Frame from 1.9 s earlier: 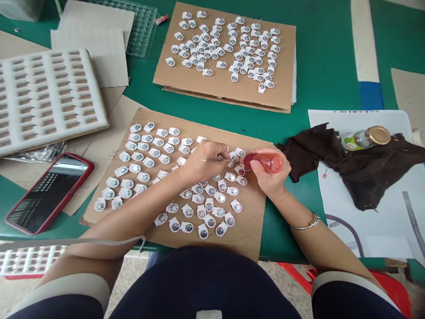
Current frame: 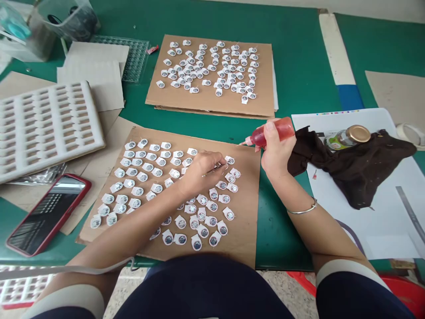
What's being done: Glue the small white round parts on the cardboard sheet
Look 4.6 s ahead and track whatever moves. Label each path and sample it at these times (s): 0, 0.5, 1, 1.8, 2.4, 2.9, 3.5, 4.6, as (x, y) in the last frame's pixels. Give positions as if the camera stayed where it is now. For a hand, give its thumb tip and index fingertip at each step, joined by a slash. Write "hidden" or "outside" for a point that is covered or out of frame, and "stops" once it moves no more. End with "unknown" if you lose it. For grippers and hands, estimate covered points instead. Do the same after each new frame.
red glue squeeze bottle: (271, 133) (266, 137) (250, 147) (248, 147) (250, 146) (251, 145) (252, 147) (263, 165)
thin metal tool: (214, 169) (217, 173) (222, 185) (223, 190) (223, 189) (223, 188) (222, 186) (217, 161)
left hand: (224, 166)/(226, 168) (225, 169)/(228, 173) (225, 176)/(226, 181) (226, 177)/(226, 182) (226, 176)/(226, 182) (225, 176)/(226, 181) (225, 176)/(226, 178) (225, 162)/(224, 167)
right hand: (267, 123)/(268, 126) (260, 134)/(262, 127) (235, 148)/(245, 143) (234, 148)/(244, 143) (236, 146)/(245, 141) (237, 145)/(248, 141) (237, 147)/(249, 142) (250, 165)/(257, 156)

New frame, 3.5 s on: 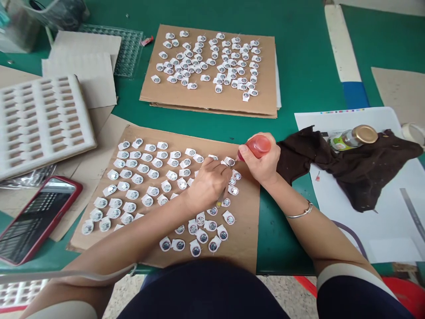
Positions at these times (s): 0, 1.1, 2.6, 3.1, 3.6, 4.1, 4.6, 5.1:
red glue squeeze bottle: (255, 148) (266, 167) (262, 168) (262, 169) (261, 169) (261, 168) (259, 169) (257, 169)
thin metal tool: (222, 189) (217, 163) stops
left hand: (225, 178)/(226, 181) (225, 164)/(224, 169) stops
right hand: (239, 148)/(251, 143) (252, 167)/(260, 158) (247, 168)/(256, 159) (246, 170)/(255, 160) (246, 170)/(254, 161) stops

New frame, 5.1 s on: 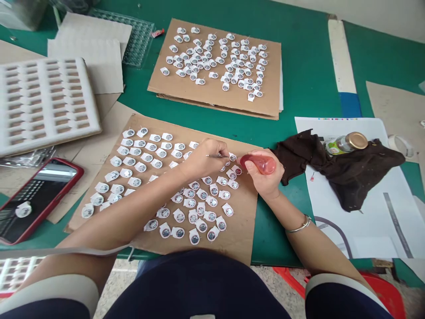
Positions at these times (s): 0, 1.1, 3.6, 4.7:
red glue squeeze bottle: (259, 164) (281, 153) stops
thin metal tool: (218, 156) (80, 188) hidden (216, 158)
left hand: (228, 158)/(228, 162) (135, 174)/(131, 169) unknown
right hand: (248, 163)/(254, 155) (297, 144)/(276, 147) (301, 140)/(277, 146) (300, 140)/(277, 146)

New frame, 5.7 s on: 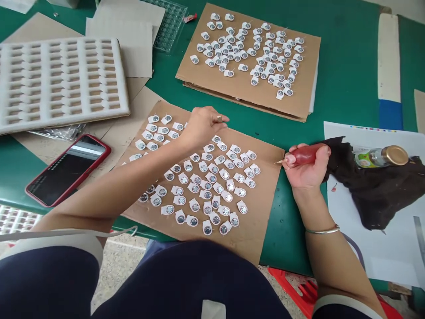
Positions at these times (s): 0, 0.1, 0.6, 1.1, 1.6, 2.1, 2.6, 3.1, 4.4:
red glue squeeze bottle: (307, 155) (307, 155) (314, 145) (289, 140) (260, 151) (252, 155) (251, 154) (252, 153) (256, 152)
thin metal tool: (218, 119) (209, 125) (213, 179) (217, 183) (220, 195) stops
left hand: (225, 125)/(228, 122) (225, 132)/(228, 126) (224, 175)/(229, 172) (223, 176)/(228, 176) (222, 181)/(226, 183) stops
right hand: (329, 147)/(301, 148) (329, 147)/(302, 148) (338, 132)/(310, 138) (298, 129)/(283, 134) (248, 149)/(252, 146) (238, 153)/(243, 150) (238, 152)/(243, 150) (238, 152)/(243, 150) (242, 150)/(250, 149)

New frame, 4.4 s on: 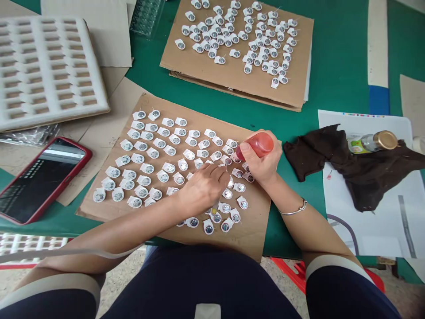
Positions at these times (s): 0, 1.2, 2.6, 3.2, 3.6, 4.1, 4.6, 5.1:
red glue squeeze bottle: (256, 146) (262, 173) (259, 170) (261, 167) (262, 167) (263, 168) (260, 170) (300, 145)
thin metal tool: (218, 196) (210, 153) stops
left hand: (221, 180)/(225, 180) (224, 160)/(223, 164) (220, 160)/(222, 164) (219, 161)/(222, 165) (218, 161)/(222, 164) (219, 161)/(221, 165) (219, 160)/(221, 166) (220, 159)/(223, 162)
right hand: (240, 145)/(248, 143) (244, 178)/(255, 163) (243, 172)/(251, 160) (246, 168)/(253, 159) (247, 167)/(254, 159) (247, 167)/(257, 157) (243, 172)/(255, 161) (299, 138)/(295, 133)

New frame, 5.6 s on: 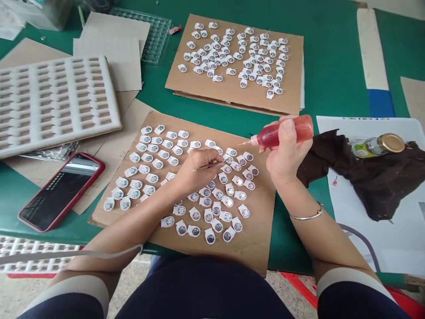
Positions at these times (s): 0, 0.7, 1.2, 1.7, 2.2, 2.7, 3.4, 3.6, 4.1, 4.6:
red glue squeeze bottle: (283, 133) (261, 143) (251, 148) (251, 147) (251, 146) (253, 145) (256, 145) (256, 146) (256, 148) (256, 150)
thin metal tool: (208, 166) (217, 179) (223, 191) (223, 191) (222, 191) (223, 191) (221, 192) (221, 191) (219, 185) (216, 182)
left hand: (222, 164)/(224, 164) (222, 172)/(228, 175) (221, 179)/(226, 180) (220, 179)/(226, 181) (220, 179)/(227, 180) (221, 178)/(226, 180) (222, 178)/(227, 178) (223, 177)/(227, 178) (221, 175)/(228, 175) (218, 175)/(226, 174)
right hand: (282, 122)/(279, 124) (250, 139)/(258, 136) (236, 145)/(247, 141) (236, 145)/(247, 141) (237, 144)/(247, 141) (239, 143)/(249, 139) (241, 143)/(253, 139) (241, 143)/(253, 140) (239, 147)/(252, 142) (240, 150)/(252, 143)

